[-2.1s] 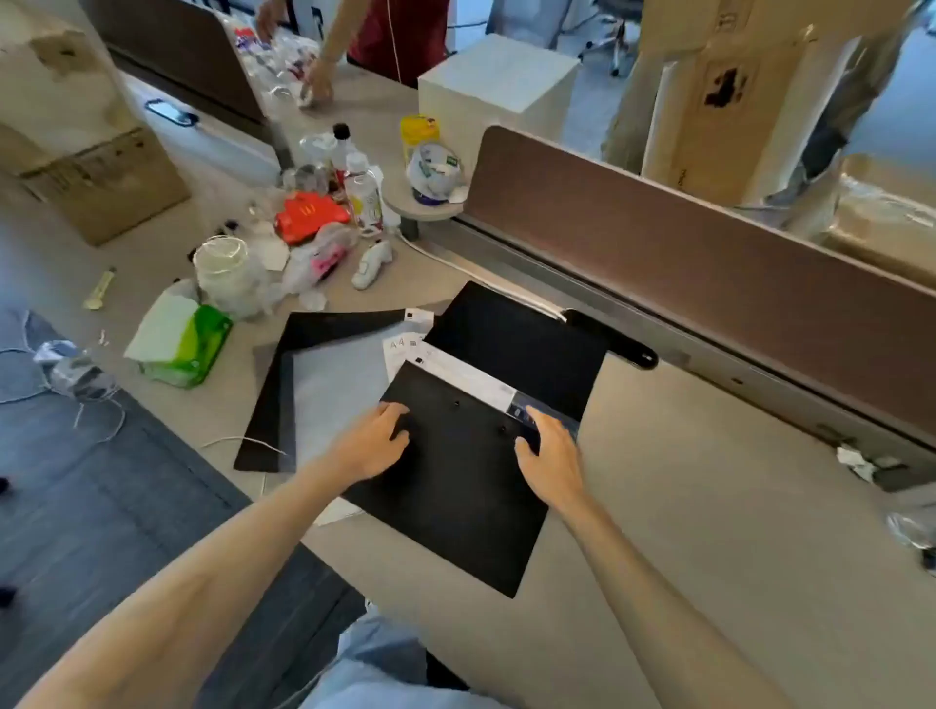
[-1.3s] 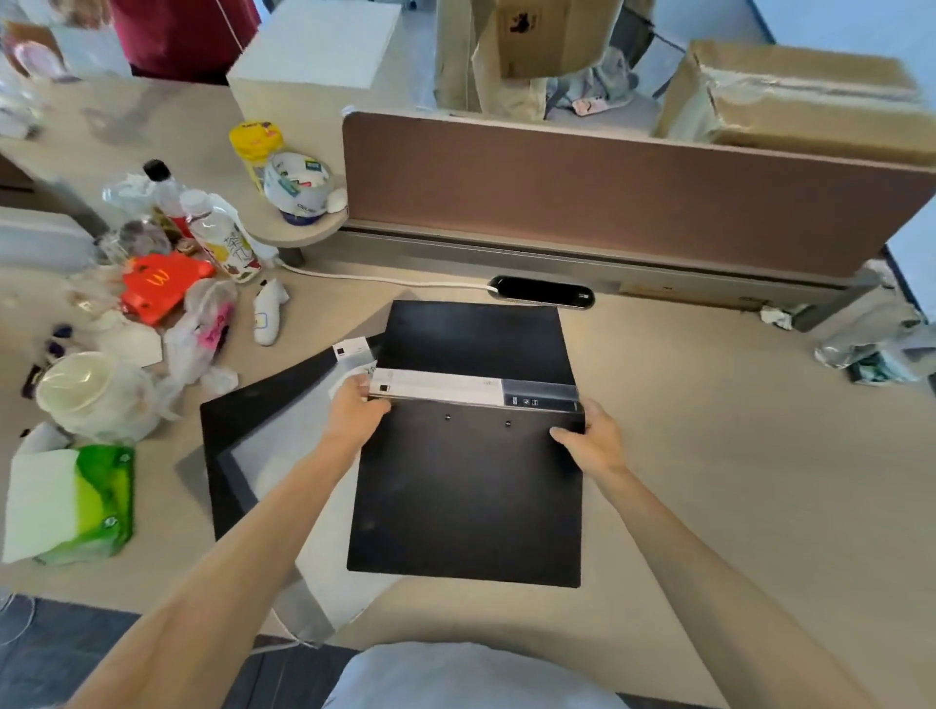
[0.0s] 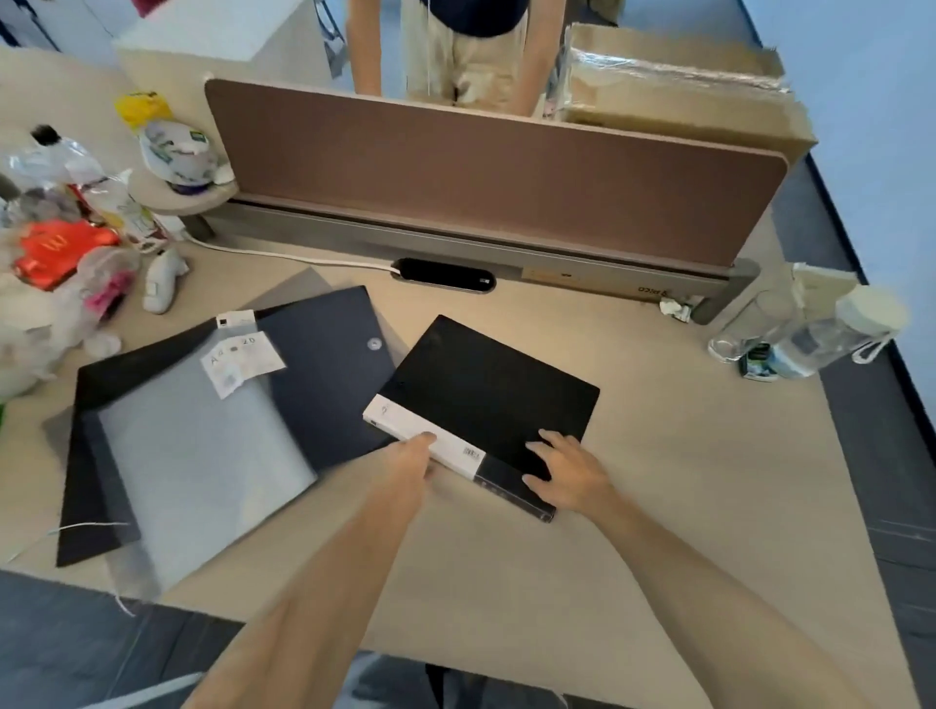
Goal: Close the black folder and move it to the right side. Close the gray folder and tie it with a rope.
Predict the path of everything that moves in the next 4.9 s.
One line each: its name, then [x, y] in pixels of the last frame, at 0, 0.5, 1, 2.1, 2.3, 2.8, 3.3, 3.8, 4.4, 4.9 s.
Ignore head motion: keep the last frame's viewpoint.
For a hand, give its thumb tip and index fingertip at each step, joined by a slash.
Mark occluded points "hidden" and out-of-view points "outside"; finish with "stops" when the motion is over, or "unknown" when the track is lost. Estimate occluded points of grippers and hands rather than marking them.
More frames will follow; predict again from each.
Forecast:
black folder with white spine label: [486, 411] [500, 440] [565, 411] [604, 408] stops
translucent gray folder with string tie: [241, 431] [241, 431] [241, 431] [241, 431] [241, 431] [296, 431] [298, 429] [294, 394] [306, 263] [355, 416]
left hand: [434, 438]/[425, 445] [463, 456]/[449, 433] [510, 386]/[491, 346] [360, 477]/[366, 442] [310, 487]/[317, 448] [288, 447]/[281, 398] [317, 482]/[316, 405] [260, 468]/[267, 402] [217, 340]/[210, 336] [243, 452]/[222, 430]
right hand: [525, 471]/[530, 439] [555, 454]/[561, 432] [617, 408]/[641, 390] [453, 440]/[450, 424] [411, 439]/[411, 430] [382, 431]/[387, 431] [368, 417]/[371, 429] [370, 367]/[370, 362] [359, 324]/[354, 315] [419, 424]/[413, 433]

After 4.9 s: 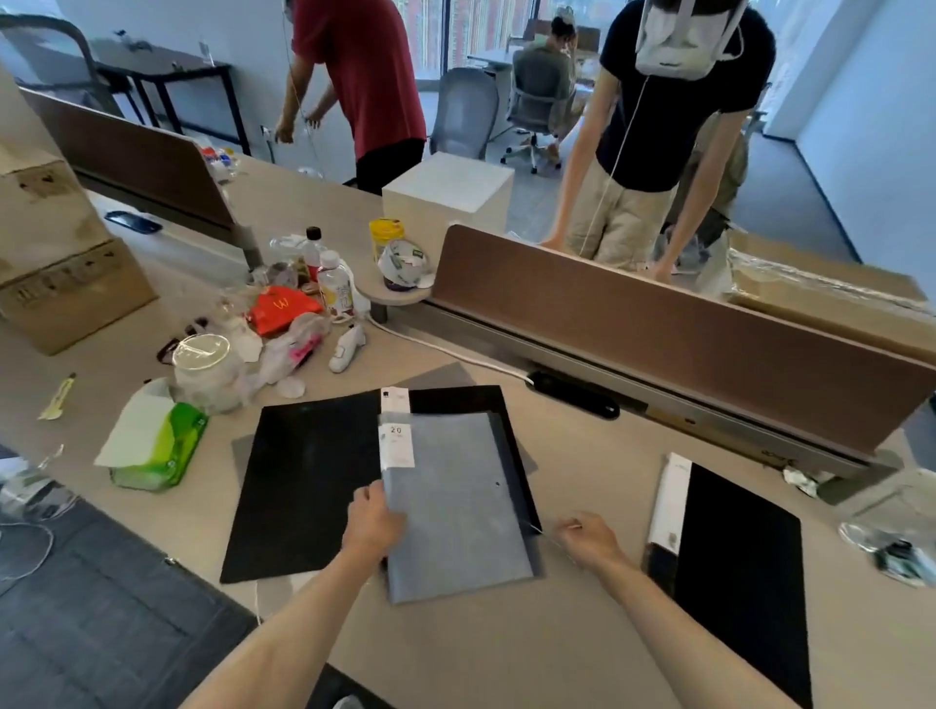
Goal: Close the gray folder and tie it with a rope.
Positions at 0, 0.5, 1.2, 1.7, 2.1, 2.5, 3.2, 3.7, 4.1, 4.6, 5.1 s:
translucent gray folder with string tie: [453, 504] [462, 496] [473, 523] [476, 523] [478, 526] [491, 528] [479, 543] stops
left hand: [402, 512]/[383, 487] [422, 537]/[421, 487] [460, 569]/[484, 535] [455, 597]/[477, 541] [463, 594]/[481, 546] [492, 594]/[522, 542] [489, 613]/[519, 572] [478, 608]/[498, 583] [480, 624]/[501, 583] [480, 602]/[509, 563] [490, 579]/[514, 549]
right hand: [559, 530]/[555, 538] [560, 566]/[559, 559] [564, 559]/[562, 561] [609, 550]/[591, 548] [609, 578]/[597, 582] [573, 559]/[578, 568] [516, 546]/[513, 551] [518, 543]/[511, 548] [520, 535]/[518, 538] [561, 571]/[557, 575] [532, 592]/[531, 591]

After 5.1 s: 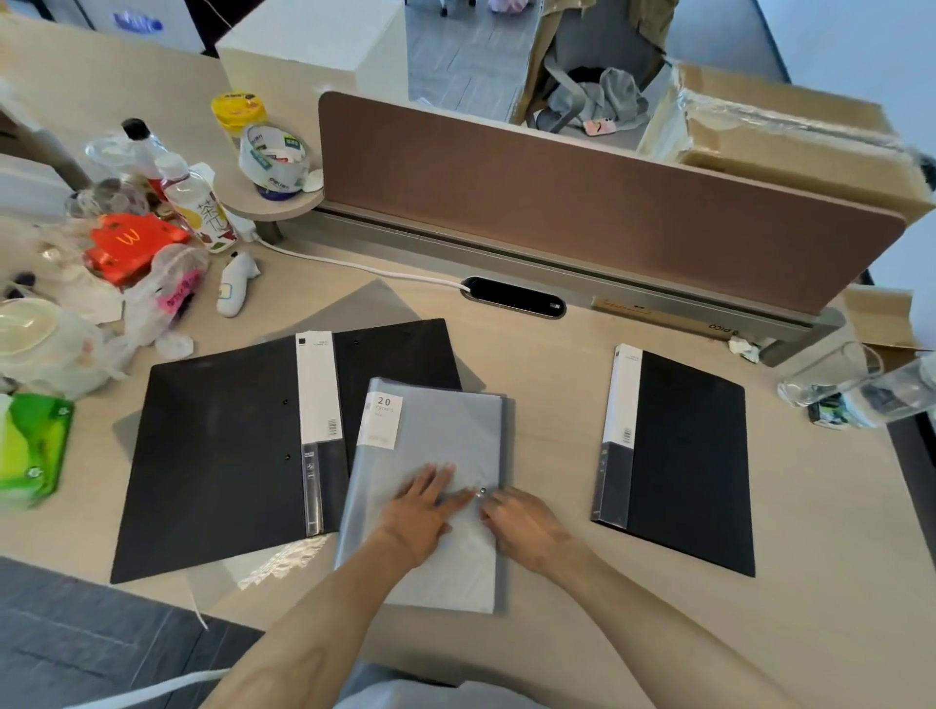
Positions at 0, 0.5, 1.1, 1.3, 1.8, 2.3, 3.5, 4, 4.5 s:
translucent gray folder with string tie: [429, 493] [429, 496] [425, 495] [425, 496] [424, 496] [425, 494] [443, 482] [569, 463] [672, 455]
left hand: [448, 514]/[470, 477] [421, 563]/[434, 510] [433, 520]/[449, 473] [434, 522]/[449, 474] [434, 522]/[449, 474] [433, 523]/[448, 474] [404, 437]/[398, 426] [531, 413]/[526, 405] [651, 419]/[635, 404]
right hand: [494, 518]/[492, 515] [487, 495]/[480, 485] [489, 499]/[499, 515] [494, 509]/[495, 517] [504, 526]/[492, 524] [494, 511]/[485, 510] [514, 488]/[526, 478] [649, 497]/[662, 476] [747, 473]/[744, 461]

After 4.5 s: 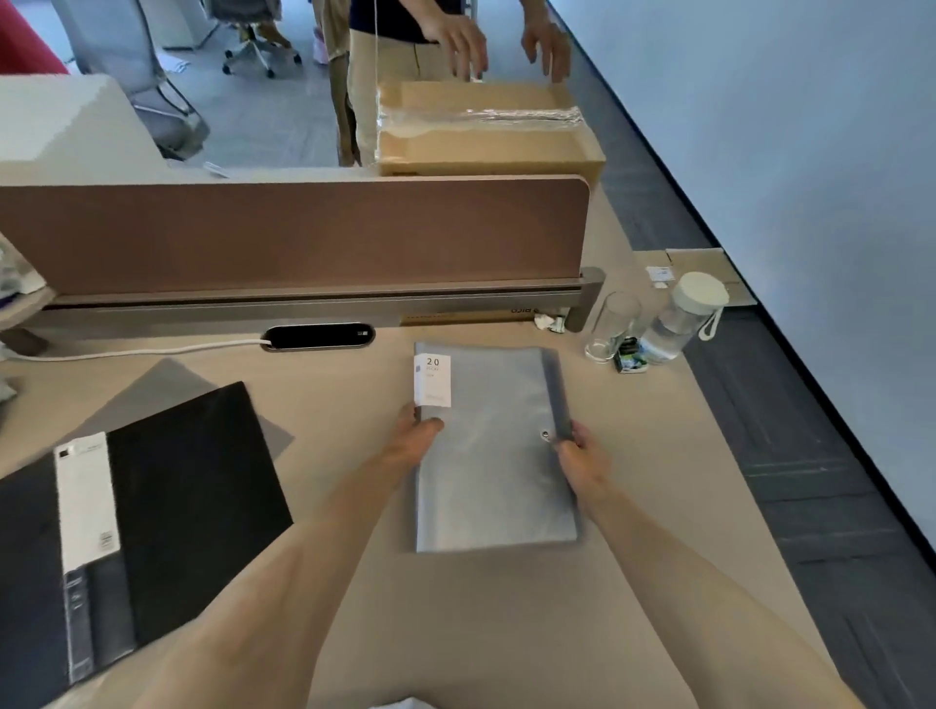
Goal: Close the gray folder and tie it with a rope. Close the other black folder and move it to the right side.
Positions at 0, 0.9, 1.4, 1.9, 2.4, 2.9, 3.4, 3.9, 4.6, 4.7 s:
translucent gray folder with string tie: [493, 446] [512, 429] [519, 431] stops
black folder with white spine label: [94, 548] [94, 548] [94, 548] [85, 571] [71, 571] [4, 568] [47, 538] [107, 459] [218, 526] [214, 531]
left hand: [438, 422]/[430, 410] [448, 437]/[450, 413] [250, 533]/[261, 506] [104, 657]/[91, 592] [90, 689]/[94, 595] outside/[3, 588] [10, 604]/outside outside [190, 519]/[191, 490] [213, 521]/[221, 490]
right hand: [550, 442]/[549, 432] [559, 437]/[552, 420] [343, 510]/[336, 494] [217, 525]/[254, 513] [240, 555]/[266, 542] [218, 519]/[222, 514] [255, 500]/[247, 494] [242, 471]/[234, 455] [308, 509]/[335, 490] [318, 528]/[337, 511]

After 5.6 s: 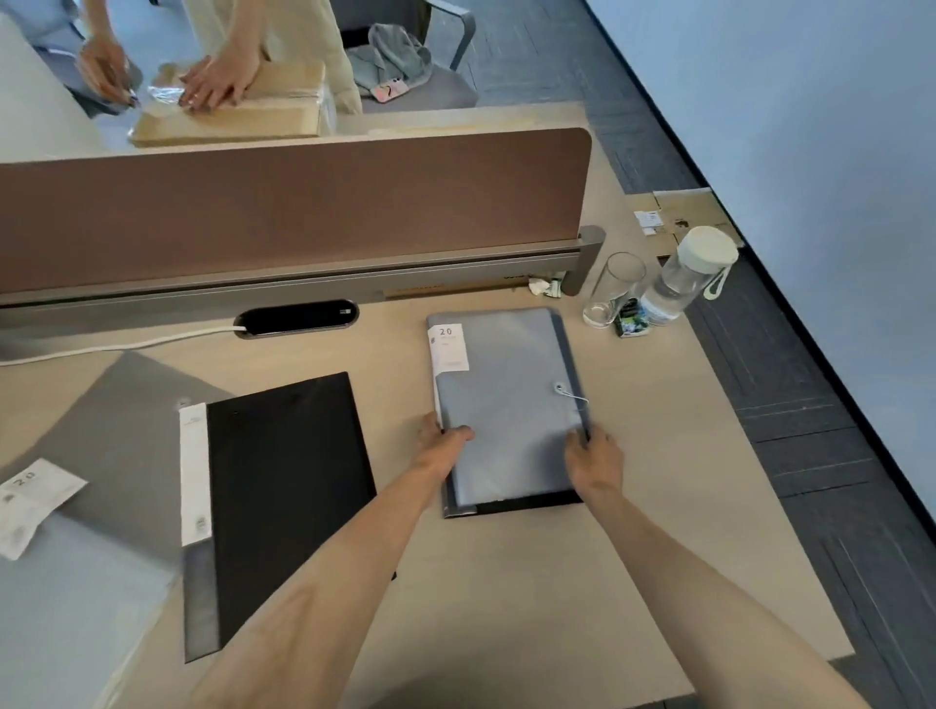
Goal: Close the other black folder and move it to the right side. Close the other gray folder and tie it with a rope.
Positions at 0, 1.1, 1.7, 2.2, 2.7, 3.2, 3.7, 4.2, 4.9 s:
black folder with white spine label: [512, 503] [235, 682] [423, 635] [378, 477] stops
translucent gray folder with string tie: [507, 406] [266, 518] [408, 500] [490, 471] [479, 447] stops
black folder with white spine label: [278, 504] [278, 504] [462, 487] [370, 456] stops
translucent gray folder with string tie: [80, 534] [80, 534] [80, 534] [80, 534] [80, 534] [107, 535] [98, 533] [64, 392] [135, 479]
left hand: [471, 432]/[454, 420] [195, 579]/[174, 560] [357, 538]/[341, 510] [392, 519]/[374, 488] [142, 637]/[134, 597] [51, 671]/[66, 619] [27, 638]/[45, 594] outside outside
right hand: [572, 434]/[583, 437] [352, 520]/[359, 512] [485, 523]/[487, 508] [522, 484]/[517, 461] [244, 562]/[239, 541] [165, 541]/[170, 544] [96, 508]/[97, 506] [62, 457]/[76, 453] [87, 610]/[73, 585]

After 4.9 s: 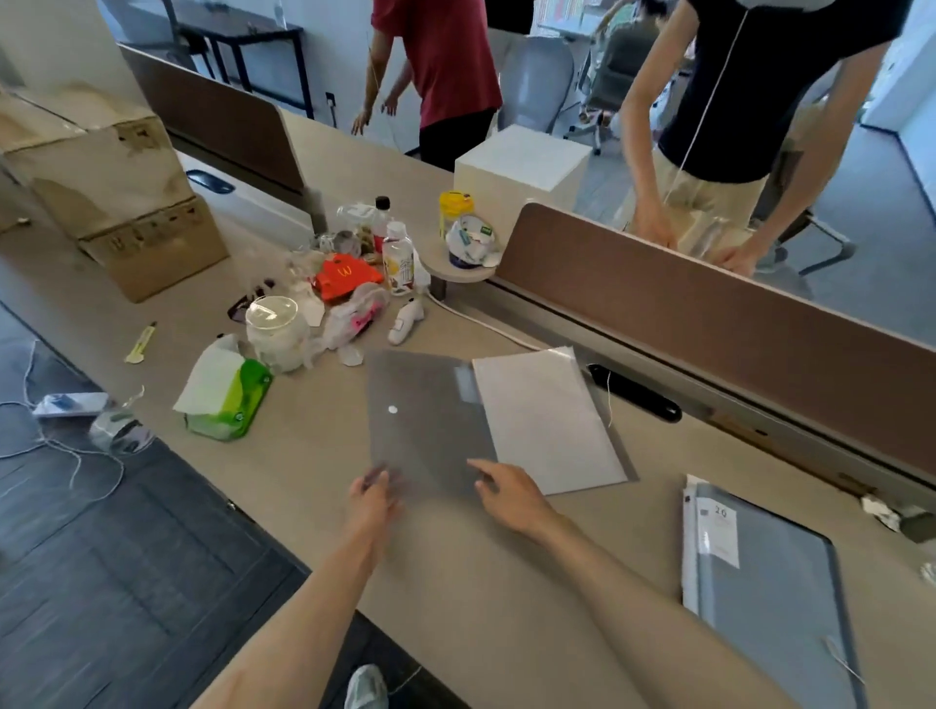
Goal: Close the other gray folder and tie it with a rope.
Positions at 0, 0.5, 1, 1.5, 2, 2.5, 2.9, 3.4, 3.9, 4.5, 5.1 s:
translucent gray folder with string tie: [490, 424] [429, 438] [481, 466] [468, 476] [472, 482] stops
left hand: [387, 476]/[389, 465] [312, 369]/[345, 380] [456, 471]/[460, 448] [450, 505]/[450, 466] [486, 539]/[480, 491] [484, 546]/[490, 518] [482, 528]/[501, 509] [484, 523]/[502, 492] [482, 525]/[498, 501] [475, 516]/[499, 496] [456, 528]/[489, 501]
right hand: [479, 485]/[470, 463] [460, 471]/[460, 467] [551, 503]/[540, 491] [566, 504]/[558, 497] [602, 531]/[593, 533] [534, 482]/[539, 494] [500, 466]/[500, 468] [489, 468]/[489, 468] [508, 464]/[515, 460] [536, 514]/[527, 504] [515, 484]/[513, 477]

